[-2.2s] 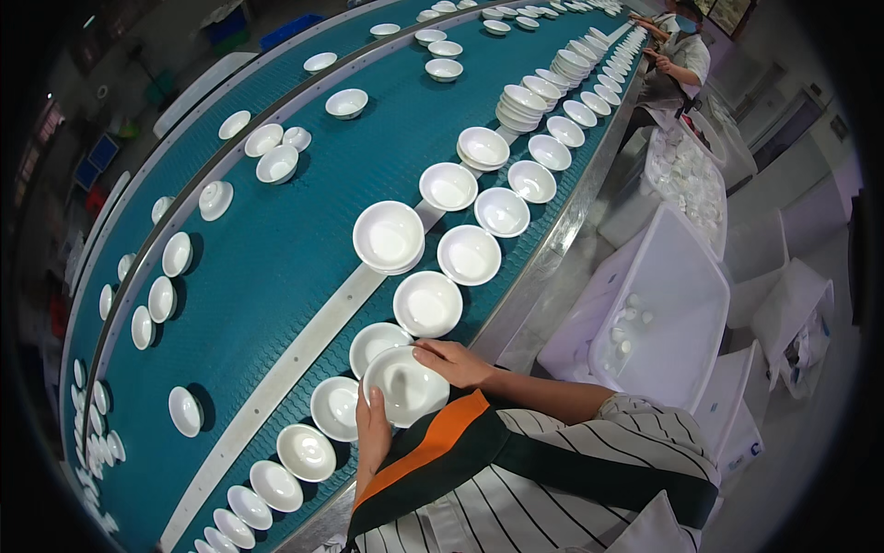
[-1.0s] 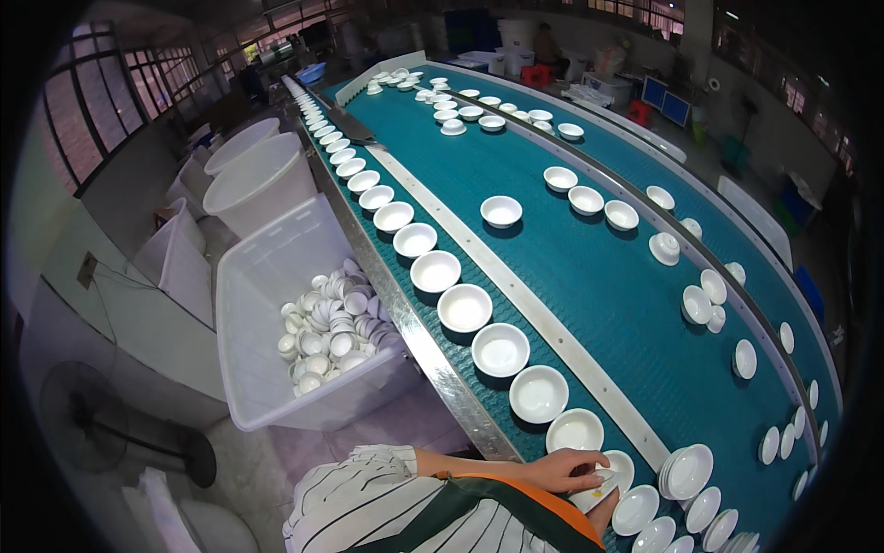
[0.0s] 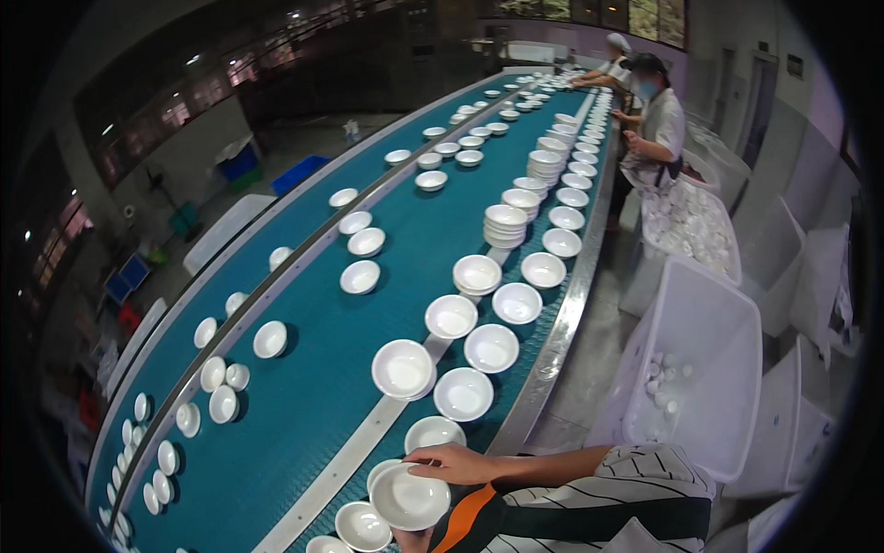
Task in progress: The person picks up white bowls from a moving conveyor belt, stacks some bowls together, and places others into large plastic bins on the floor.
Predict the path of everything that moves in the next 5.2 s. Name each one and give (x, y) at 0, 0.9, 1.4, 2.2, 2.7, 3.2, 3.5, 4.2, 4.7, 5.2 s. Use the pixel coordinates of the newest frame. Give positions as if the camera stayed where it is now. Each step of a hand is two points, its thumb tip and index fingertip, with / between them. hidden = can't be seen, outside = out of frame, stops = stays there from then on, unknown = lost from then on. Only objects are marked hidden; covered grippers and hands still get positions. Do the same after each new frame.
white bowl: (410, 496) (409, 500) (430, 282) (446, 279) (446, 279) (446, 279) (446, 279) hidden hidden hidden
left hand: (382, 498)/(403, 480) (397, 476)/(417, 461) (445, 490)/(464, 483) (510, 531)/(512, 524) (537, 508)/(535, 501) outside outside outside outside unknown
right hand: (415, 472)/(405, 464) (464, 449)/(465, 446) (455, 272)/(462, 253) (522, 466)/(512, 460) (495, 424)/(488, 434) (424, 547)/(420, 551) outside outside outside outside

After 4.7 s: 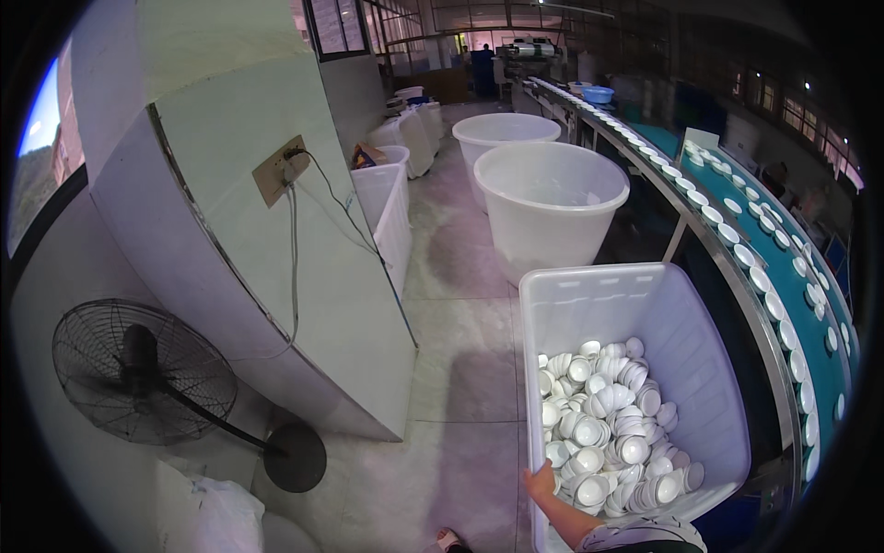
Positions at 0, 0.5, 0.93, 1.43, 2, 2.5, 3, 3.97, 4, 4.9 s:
left hand: outside (422, 457)/(422, 452) (420, 369)/(421, 377) (443, 265)/(443, 273) (407, 237)/(404, 244) (422, 178)/(419, 180) (405, 187)/(404, 189) (451, 141)/(450, 143) (450, 142)/(448, 144) (467, 125)/(467, 127)
right hand: (522, 471)/(546, 461) (534, 489)/(552, 481) (488, 328)/(492, 328) (477, 266)/(480, 265) (448, 178)/(448, 179) (451, 163)/(452, 164) (448, 138)/(448, 139) (493, 161)/(495, 163) (491, 159)/(493, 161) (503, 140)/(504, 141)

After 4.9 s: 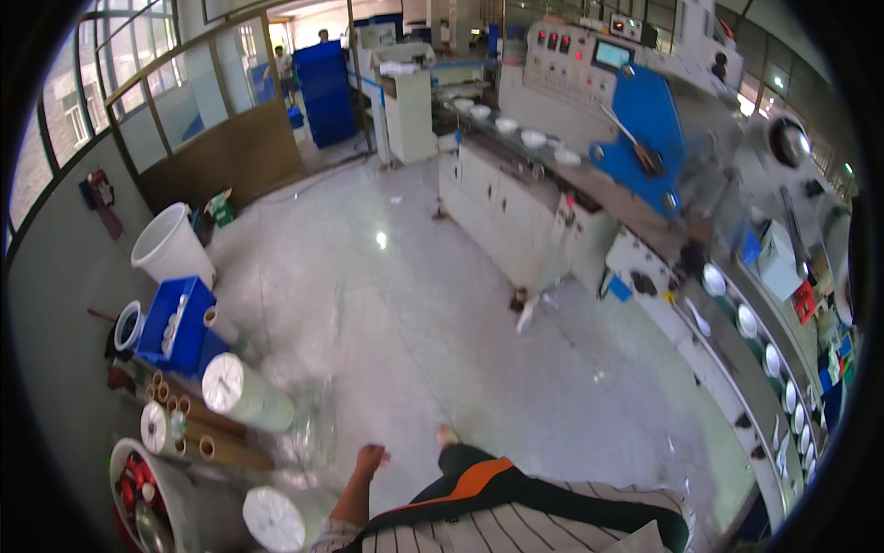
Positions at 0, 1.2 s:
left hand: (383, 447)/(384, 449) (313, 240)/(314, 246)
right hand: (572, 491)/(578, 493) (418, 271)/(422, 274)

